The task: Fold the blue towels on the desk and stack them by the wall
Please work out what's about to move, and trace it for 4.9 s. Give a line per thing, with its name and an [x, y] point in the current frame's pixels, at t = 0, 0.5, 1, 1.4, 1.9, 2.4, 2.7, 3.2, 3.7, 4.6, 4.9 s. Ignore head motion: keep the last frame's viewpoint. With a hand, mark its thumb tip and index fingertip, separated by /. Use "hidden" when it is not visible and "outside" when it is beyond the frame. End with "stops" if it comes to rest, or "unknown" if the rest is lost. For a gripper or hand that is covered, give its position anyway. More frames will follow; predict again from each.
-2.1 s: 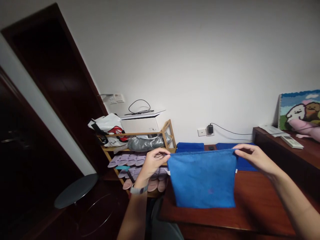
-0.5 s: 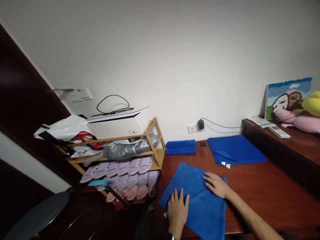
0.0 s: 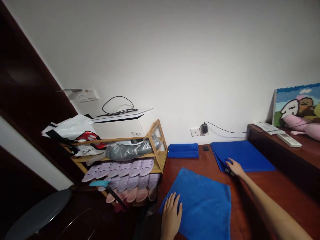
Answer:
light blue square towel: [201, 203] [201, 206] [204, 211] [203, 208] [202, 208] [204, 208] [201, 207] [201, 206] stops
left hand: [179, 204]/[180, 195] [187, 189]/[188, 180] [189, 200]/[186, 189] [209, 188]/[208, 179] [183, 188]/[181, 178] [191, 182]/[189, 174] [182, 183]/[180, 174] [213, 184]/[212, 176] [183, 183]/[180, 175] [218, 196]/[215, 185] [185, 198]/[181, 186]
right hand: [227, 160]/[226, 159] [215, 198]/[220, 187] [214, 184]/[215, 175] [215, 185]/[216, 175] [216, 182]/[217, 173] [215, 182]/[217, 173] [215, 181]/[217, 173] [216, 181]/[216, 172] [216, 180]/[216, 171] [219, 189]/[219, 178] [218, 188]/[219, 178]

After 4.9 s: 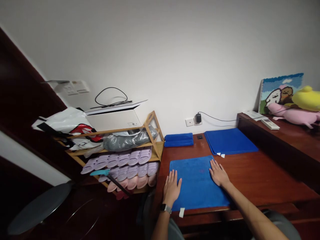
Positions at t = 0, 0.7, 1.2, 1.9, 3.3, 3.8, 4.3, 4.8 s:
left hand: [181, 178]/[177, 170] [182, 180]/[178, 171] [203, 190]/[200, 178] [200, 192]/[198, 179] [205, 171]/[204, 161] [176, 166]/[174, 159] [180, 165]/[178, 159] [186, 168]/[184, 162]
right hand: [210, 168]/[211, 161] [212, 173]/[213, 165] [216, 185]/[217, 175] [218, 192]/[219, 180] [208, 163]/[209, 156] stops

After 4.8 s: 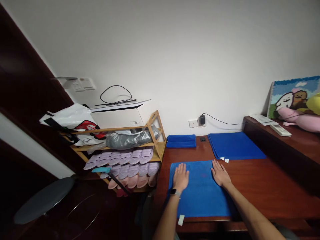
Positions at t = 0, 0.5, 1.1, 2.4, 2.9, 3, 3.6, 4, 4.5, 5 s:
light blue square towel: [198, 189] [198, 187] [197, 188] [198, 193] [219, 204] [229, 207] [233, 122] [233, 143] [234, 146] [234, 146]
left hand: [188, 172]/[186, 165] [179, 172]/[177, 165] [196, 188]/[194, 178] [166, 224]/[172, 216] [178, 185]/[178, 186] [185, 176]/[185, 176] [210, 118]/[211, 118] [218, 152]/[219, 153] [216, 167]/[217, 162] [180, 171]/[183, 165]
right hand: [212, 169]/[213, 161] [215, 176]/[215, 168] [215, 176]/[216, 168] [238, 227]/[225, 219] [283, 202]/[269, 185] [290, 195]/[274, 178] [265, 113]/[260, 112] [261, 151]/[257, 151] [264, 164]/[258, 157] [199, 152]/[196, 149]

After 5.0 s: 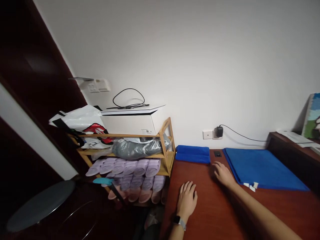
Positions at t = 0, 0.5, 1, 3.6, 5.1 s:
long dark blue towel: [193, 153] [195, 163] [213, 214] hidden outside
left hand: [194, 192]/[197, 185] [191, 191]/[194, 185] [193, 239]/[198, 226] [225, 211]/[228, 211] outside
right hand: [216, 170]/[212, 164] [212, 181]/[207, 176] outside unknown

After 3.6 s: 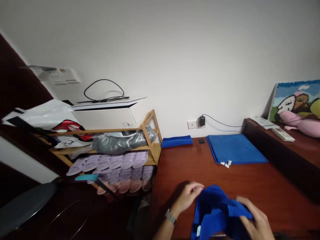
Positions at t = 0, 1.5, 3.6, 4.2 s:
long dark blue towel: hidden outside [237, 224] [229, 188]
left hand: [200, 188]/[204, 187] [214, 221]/[207, 209] [145, 185]/[149, 180] [147, 194]/[150, 189]

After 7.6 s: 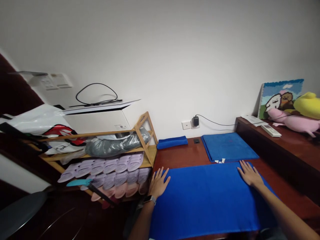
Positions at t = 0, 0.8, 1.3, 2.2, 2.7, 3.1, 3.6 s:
left hand: [169, 177]/[168, 168] [168, 176]/[167, 167] [232, 197]/[230, 193] [237, 202]/[238, 197] [161, 176]/[161, 169] stops
right hand: [238, 168]/[240, 161] [247, 168]/[245, 162] [250, 164]/[245, 161] [248, 165]/[245, 162] [191, 176]/[191, 166] [223, 171]/[224, 163] [244, 167]/[245, 160]

